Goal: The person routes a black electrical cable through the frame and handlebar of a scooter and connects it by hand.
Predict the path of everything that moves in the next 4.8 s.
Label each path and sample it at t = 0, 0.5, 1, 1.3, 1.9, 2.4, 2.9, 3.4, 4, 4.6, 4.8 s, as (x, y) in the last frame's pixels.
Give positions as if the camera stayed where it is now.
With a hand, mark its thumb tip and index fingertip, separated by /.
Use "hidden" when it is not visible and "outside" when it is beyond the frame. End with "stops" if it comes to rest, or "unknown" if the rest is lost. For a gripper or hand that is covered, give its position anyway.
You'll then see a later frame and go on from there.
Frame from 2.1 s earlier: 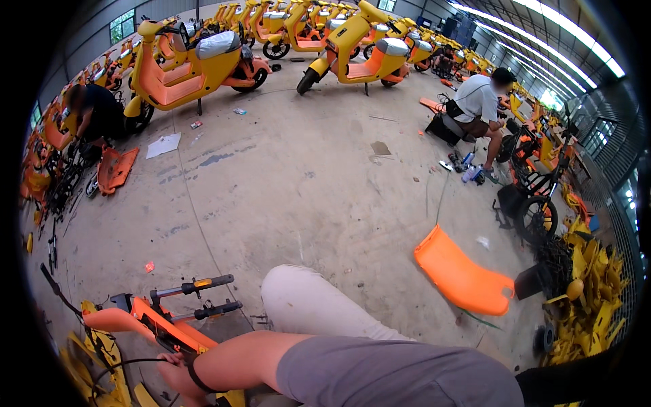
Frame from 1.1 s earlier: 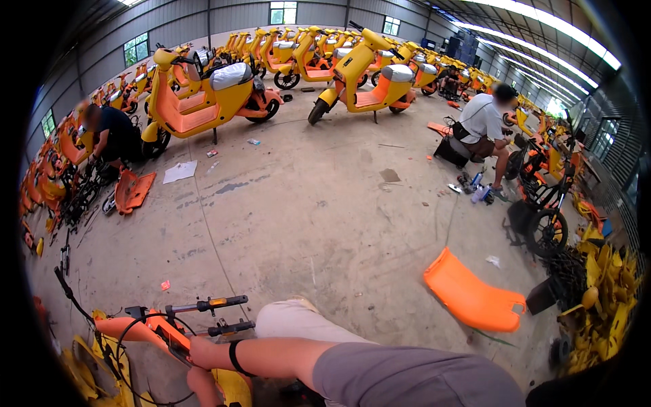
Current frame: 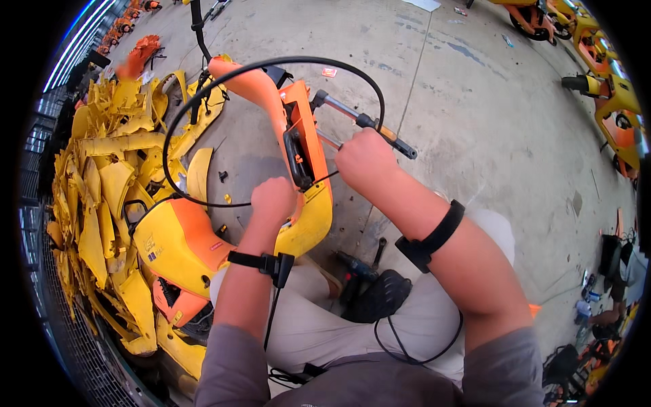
black cable: (275, 61) (218, 95) (251, 44) (274, 22) outside outside (259, 9) (221, 36) (212, 80) (296, 78) (297, 83)
left hand: (294, 194)/(283, 196) (293, 192)/(290, 195) (295, 192)/(291, 195) (301, 189)/(298, 186) (307, 178)/(305, 176) (304, 182)/(298, 184) (296, 190)/(288, 189) (288, 197)/(285, 196) (287, 192)/(289, 192) (298, 188)/(296, 189) (290, 189)/(289, 190)
right hand: (351, 166)/(355, 169) (325, 185)/(327, 186) (343, 162)/(347, 164) (353, 156)/(358, 161) (369, 157)/(374, 161) (376, 156)/(381, 162) (358, 169)/(362, 172) (338, 177)/(339, 177) (321, 181)/(328, 183) (363, 167)/(369, 171) (364, 163)/(369, 167)

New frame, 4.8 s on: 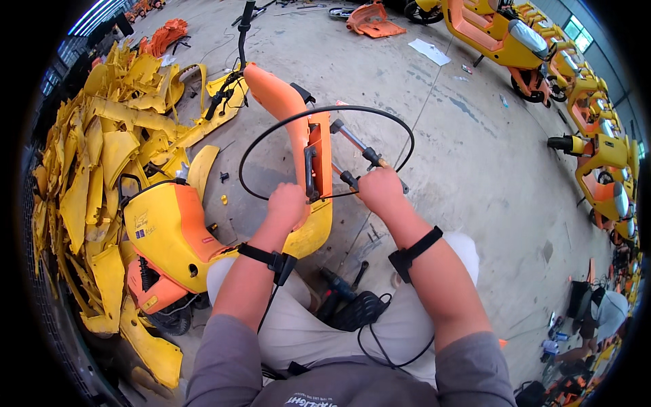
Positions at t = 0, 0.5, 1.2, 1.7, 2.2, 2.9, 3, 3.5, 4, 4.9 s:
black cable: (325, 109) (313, 123) (407, 203) (357, 188) (359, 162) (353, 158) (367, 165) (360, 133) (357, 129) (379, 139)
left hand: (298, 199)/(295, 200) (293, 202)/(294, 197) (354, 216)/(358, 203) (325, 185)/(321, 178) (337, 190)/(332, 172) (360, 214)/(363, 201) (372, 206)/(378, 198) (324, 167)/(301, 142) (310, 169)/(299, 138) (328, 161)/(332, 134)
right hand: (367, 188)/(370, 193) (356, 186)/(356, 189) (379, 240)/(381, 227) (361, 236)/(354, 232) (357, 200)/(357, 188) (389, 134)/(362, 120) (418, 130)/(388, 112) (428, 113)/(401, 113) (384, 118)/(362, 128) (373, 161)/(370, 174)

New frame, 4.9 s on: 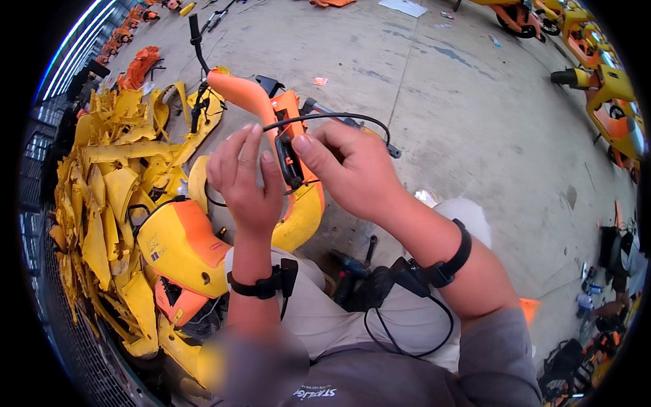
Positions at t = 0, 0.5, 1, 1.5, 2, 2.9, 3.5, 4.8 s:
black cable: (305, 117) (293, 113) (281, 118) (367, 130) (369, 143) (261, 138) (259, 119) (265, 106)
left hand: (263, 156)/(254, 130) (258, 143)/(253, 119) (259, 145)/(253, 119) unknown
right hand: (292, 146)/(309, 157) (312, 139)/(328, 95) (304, 129)/(310, 112) (298, 136)/(300, 114) (291, 145)/(288, 133) (306, 137)/(305, 119) (314, 120)/(304, 83) (316, 114)/(314, 92)

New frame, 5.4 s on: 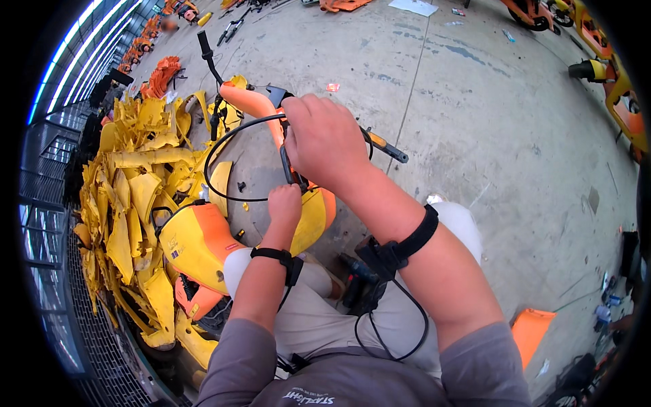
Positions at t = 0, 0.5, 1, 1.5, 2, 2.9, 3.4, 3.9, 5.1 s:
black cable: (267, 118) (272, 115) (250, 135) (252, 149) (255, 154) (262, 140) (366, 144) (364, 143) (246, 152)
left hand: (293, 193)/(293, 196) (298, 195)/(294, 191) (216, 213)/(206, 196) (236, 192)/(203, 176) (238, 192)/(216, 175) (228, 182)/(206, 171) unknown
right hand: (298, 128)/(291, 109) (307, 126)/(303, 108) (304, 133)/(295, 117) (300, 145)/(290, 133) (306, 149)/(299, 132) (284, 152)/(283, 136) (292, 152)/(297, 147) (298, 157)/(302, 151) (282, 134)/(293, 132)

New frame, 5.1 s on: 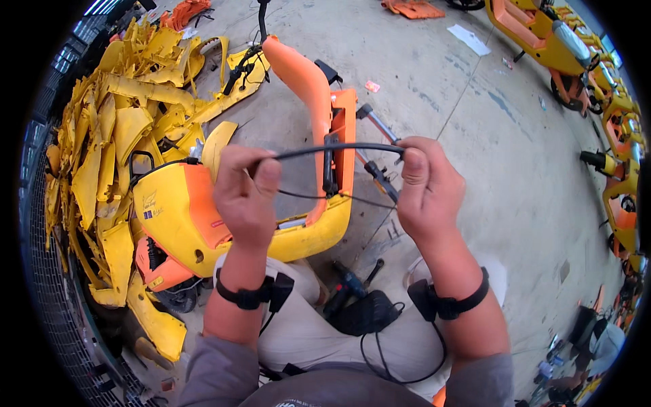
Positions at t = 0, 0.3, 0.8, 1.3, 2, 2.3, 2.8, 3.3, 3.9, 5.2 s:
black cable: (338, 147) (358, 165) (337, 133) (358, 91) (361, 52) (360, 40) (352, 29) (355, 2) (345, 7) (410, 60)
left hand: (276, 161)/(268, 156) (315, 186)/(305, 181) (265, 140)/(263, 126) (264, 148)/(267, 134) (282, 159)/(283, 165) (295, 170)/(292, 182) (303, 171)/(299, 185) (316, 171)/(304, 179) (314, 171)/(303, 179) (311, 171)/(305, 176)
right hand: (401, 150)/(402, 148) (418, 134)/(406, 137) (402, 160)/(409, 146) (436, 120)/(444, 111) (415, 174)/(421, 179) (397, 174)/(398, 184) (384, 178)/(389, 183) (366, 184)/(376, 186) (366, 183)/(376, 184) (427, 157)/(438, 156)

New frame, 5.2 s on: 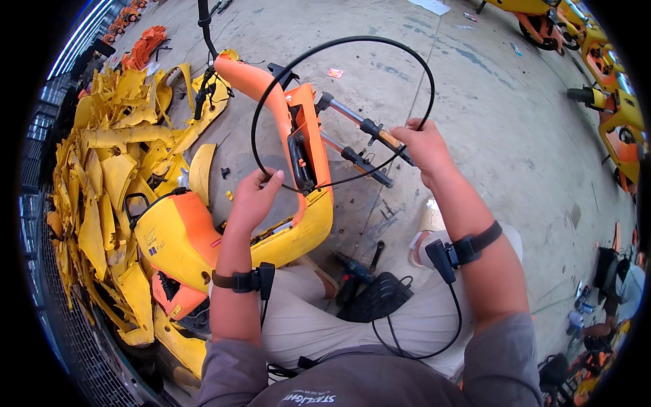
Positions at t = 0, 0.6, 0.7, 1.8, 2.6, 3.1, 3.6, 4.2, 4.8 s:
black cable: (348, 39) (361, 37) (361, 37) (366, 42) (367, 37) (357, 42) (350, 52) (332, 44) (332, 83)
left hand: (281, 174)/(278, 180) (293, 169)/(289, 168) (293, 169)/(289, 167) (293, 159)/(288, 148) (293, 160)/(279, 135) (272, 166)/(270, 158) (265, 183)/(266, 182) (259, 184)/(262, 194) (249, 194)/(257, 194)
right hand: (391, 130)/(406, 127) (408, 108)/(450, 86) (409, 107)/(451, 86) (390, 133)/(405, 90) (369, 201)/(368, 190) (371, 177)/(352, 165) (377, 186)/(376, 184) (378, 163)/(385, 136) (389, 159)/(393, 143)

